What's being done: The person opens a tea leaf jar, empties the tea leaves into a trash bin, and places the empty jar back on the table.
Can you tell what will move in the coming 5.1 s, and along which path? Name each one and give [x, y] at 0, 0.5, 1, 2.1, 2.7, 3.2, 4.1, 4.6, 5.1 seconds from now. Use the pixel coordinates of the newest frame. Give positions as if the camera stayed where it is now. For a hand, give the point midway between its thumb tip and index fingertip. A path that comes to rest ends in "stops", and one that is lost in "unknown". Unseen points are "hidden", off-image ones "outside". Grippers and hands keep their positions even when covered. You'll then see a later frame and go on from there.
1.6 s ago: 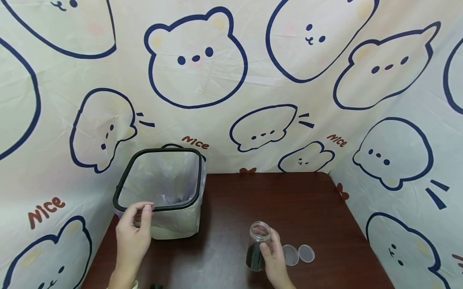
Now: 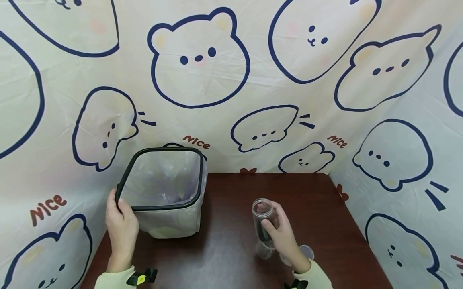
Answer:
clear tea leaf jar: [264, 222] [261, 203] [257, 190] [230, 181] [219, 180] [211, 175] [199, 172] stops
right hand: [257, 210] [252, 195] [247, 185] [218, 183] [205, 182] [197, 178] [183, 176] stops

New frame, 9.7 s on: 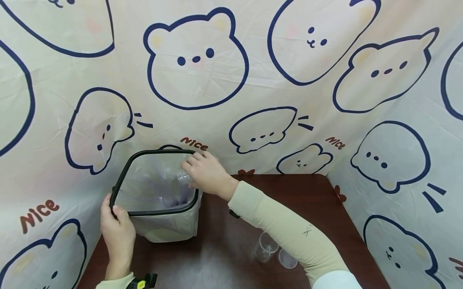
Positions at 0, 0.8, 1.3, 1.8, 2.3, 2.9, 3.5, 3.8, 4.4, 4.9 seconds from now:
clear tea leaf jar: [196, 171] [204, 165] [211, 168] [220, 181] [222, 192] [223, 204] [225, 214] [225, 220] [228, 220] [228, 228]
right hand: [181, 175] [190, 163] [199, 165] [209, 171] [213, 180] [213, 196] [215, 209] [214, 214] [220, 214] [219, 222]

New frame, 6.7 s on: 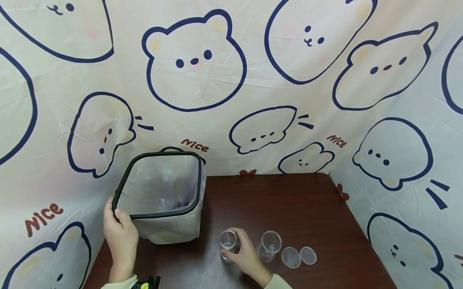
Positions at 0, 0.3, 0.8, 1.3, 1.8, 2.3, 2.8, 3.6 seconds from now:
right hand: [219, 240] [220, 242] [222, 243] [222, 243] [222, 244] [223, 243] [229, 237] [251, 207]

